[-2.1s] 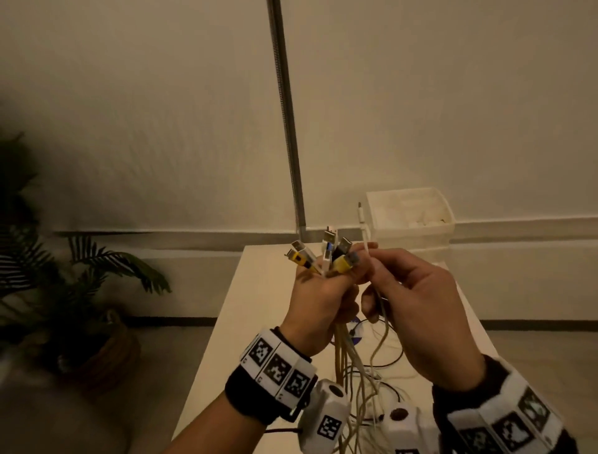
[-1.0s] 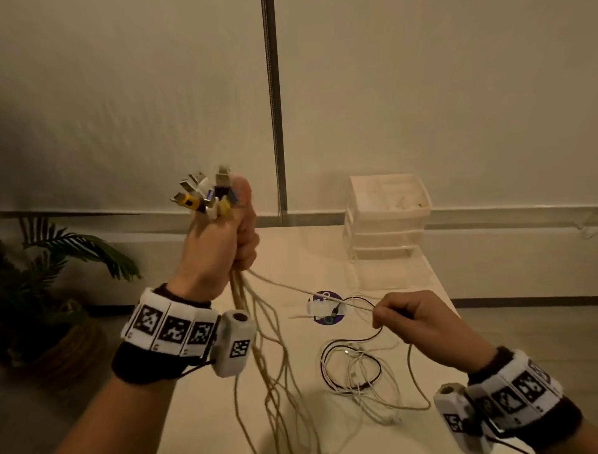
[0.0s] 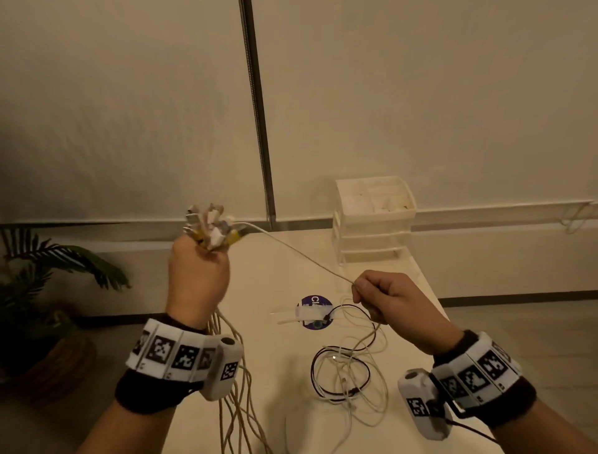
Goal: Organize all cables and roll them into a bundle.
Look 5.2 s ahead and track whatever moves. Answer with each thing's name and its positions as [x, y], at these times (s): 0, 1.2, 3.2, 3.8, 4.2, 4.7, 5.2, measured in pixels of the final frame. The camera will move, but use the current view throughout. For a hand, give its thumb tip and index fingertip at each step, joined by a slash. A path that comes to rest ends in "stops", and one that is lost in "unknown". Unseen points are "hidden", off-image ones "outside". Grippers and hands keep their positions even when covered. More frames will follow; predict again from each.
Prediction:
bundle of USB cables: [217, 320] [284, 331] hidden [230, 335] [238, 332] [288, 300] [287, 323]
white cable: [346, 279] [349, 297] hidden hidden hidden hidden hidden
black cable: [336, 356] [336, 356] [336, 356] [324, 353] [322, 344] [354, 272] [269, 339]
left hand: [221, 234]/[233, 234] [303, 258]/[317, 256] unknown
right hand: [357, 281]/[357, 306] [332, 248]/[326, 266] unknown

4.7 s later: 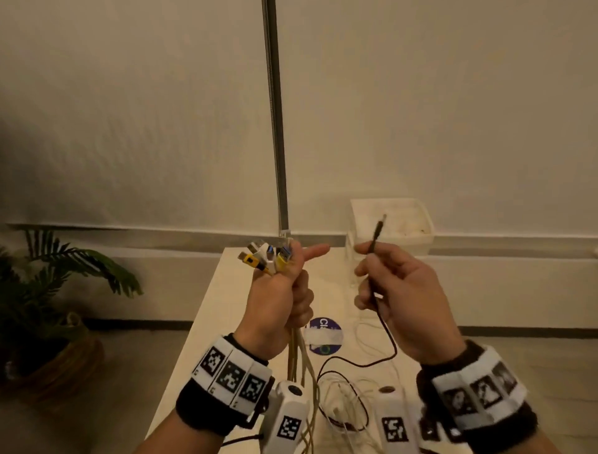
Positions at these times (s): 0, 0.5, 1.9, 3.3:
bundle of USB cables: [294, 337] [291, 365] [213, 341] [237, 334]
black cable: [369, 363] outside [299, 304] [331, 291]
left hand: [299, 241]/[329, 247] [316, 269]/[325, 282] [225, 260]/[221, 276] [232, 260]/[242, 264]
right hand: [368, 259]/[356, 251] [310, 301]/[297, 289] [363, 314]/[358, 331] [372, 308]/[362, 321]

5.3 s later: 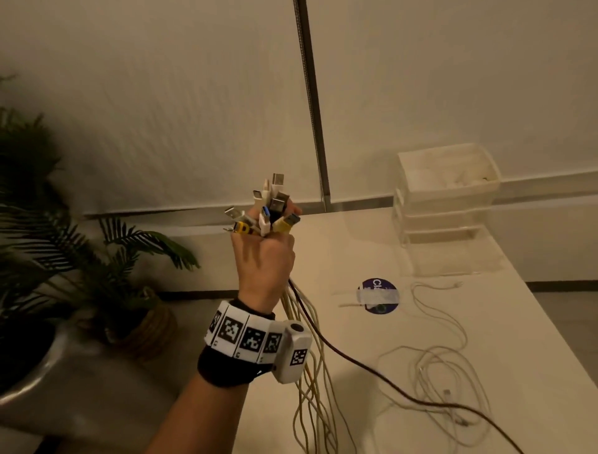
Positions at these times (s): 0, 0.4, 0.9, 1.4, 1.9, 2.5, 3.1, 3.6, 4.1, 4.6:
bundle of USB cables: hidden hidden hidden [340, 317] [353, 307] [353, 326] [364, 353] [319, 331] [280, 353] [319, 341]
black cable: hidden hidden hidden [416, 342] [409, 351] [410, 368] [409, 419] [402, 375] [347, 397] [363, 395]
white cable: [448, 360] [448, 360] [448, 360] [442, 374] [474, 316] [440, 323] [424, 376] [378, 321] [457, 321] [401, 321]

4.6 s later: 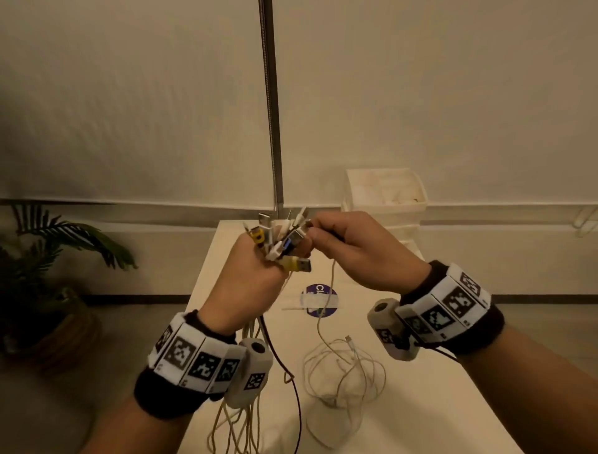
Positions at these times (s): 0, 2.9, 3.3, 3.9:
bundle of USB cables: [252, 328] [198, 268] [248, 284] [279, 301]
black cable: [288, 376] [257, 321] [284, 322] [310, 340]
white cable: [327, 309] [319, 243] [330, 216] [356, 274]
left hand: [301, 240]/[305, 252] [187, 181]/[167, 194] [263, 192]/[268, 150] [308, 240]/[325, 248]
right hand: [305, 229]/[309, 251] [354, 263]/[354, 277] [352, 236]/[351, 253] [345, 224]/[342, 233]

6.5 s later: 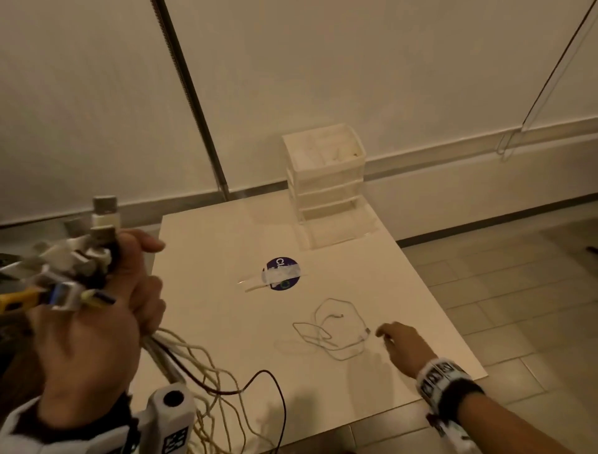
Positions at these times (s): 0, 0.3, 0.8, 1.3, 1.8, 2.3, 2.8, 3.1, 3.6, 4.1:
bundle of USB cables: hidden [197, 325] [212, 294] [231, 259] [235, 268] [165, 252] [232, 303] [220, 292] [153, 293] [239, 304]
black cable: hidden [272, 367] [254, 339] [253, 286] [257, 290] [245, 306] [257, 346] [255, 340] [222, 321] [263, 348]
white cable: [332, 330] [332, 330] [338, 310] [254, 225] [275, 257] [281, 235] [281, 274] [287, 233] [271, 216] [316, 276]

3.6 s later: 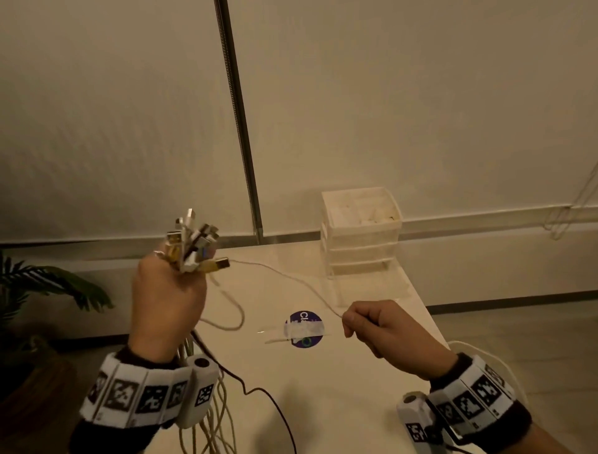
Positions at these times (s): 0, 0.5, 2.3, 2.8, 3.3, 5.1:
bundle of USB cables: [189, 348] [271, 380] hidden hidden hidden hidden
black cable: [248, 390] [290, 437] hidden hidden hidden hidden
white cable: [313, 290] [357, 370] hidden hidden hidden hidden
left hand: [204, 254]/[207, 267] [303, 308]/[319, 324] unknown
right hand: [346, 314]/[350, 341] [324, 296]/[325, 326] unknown

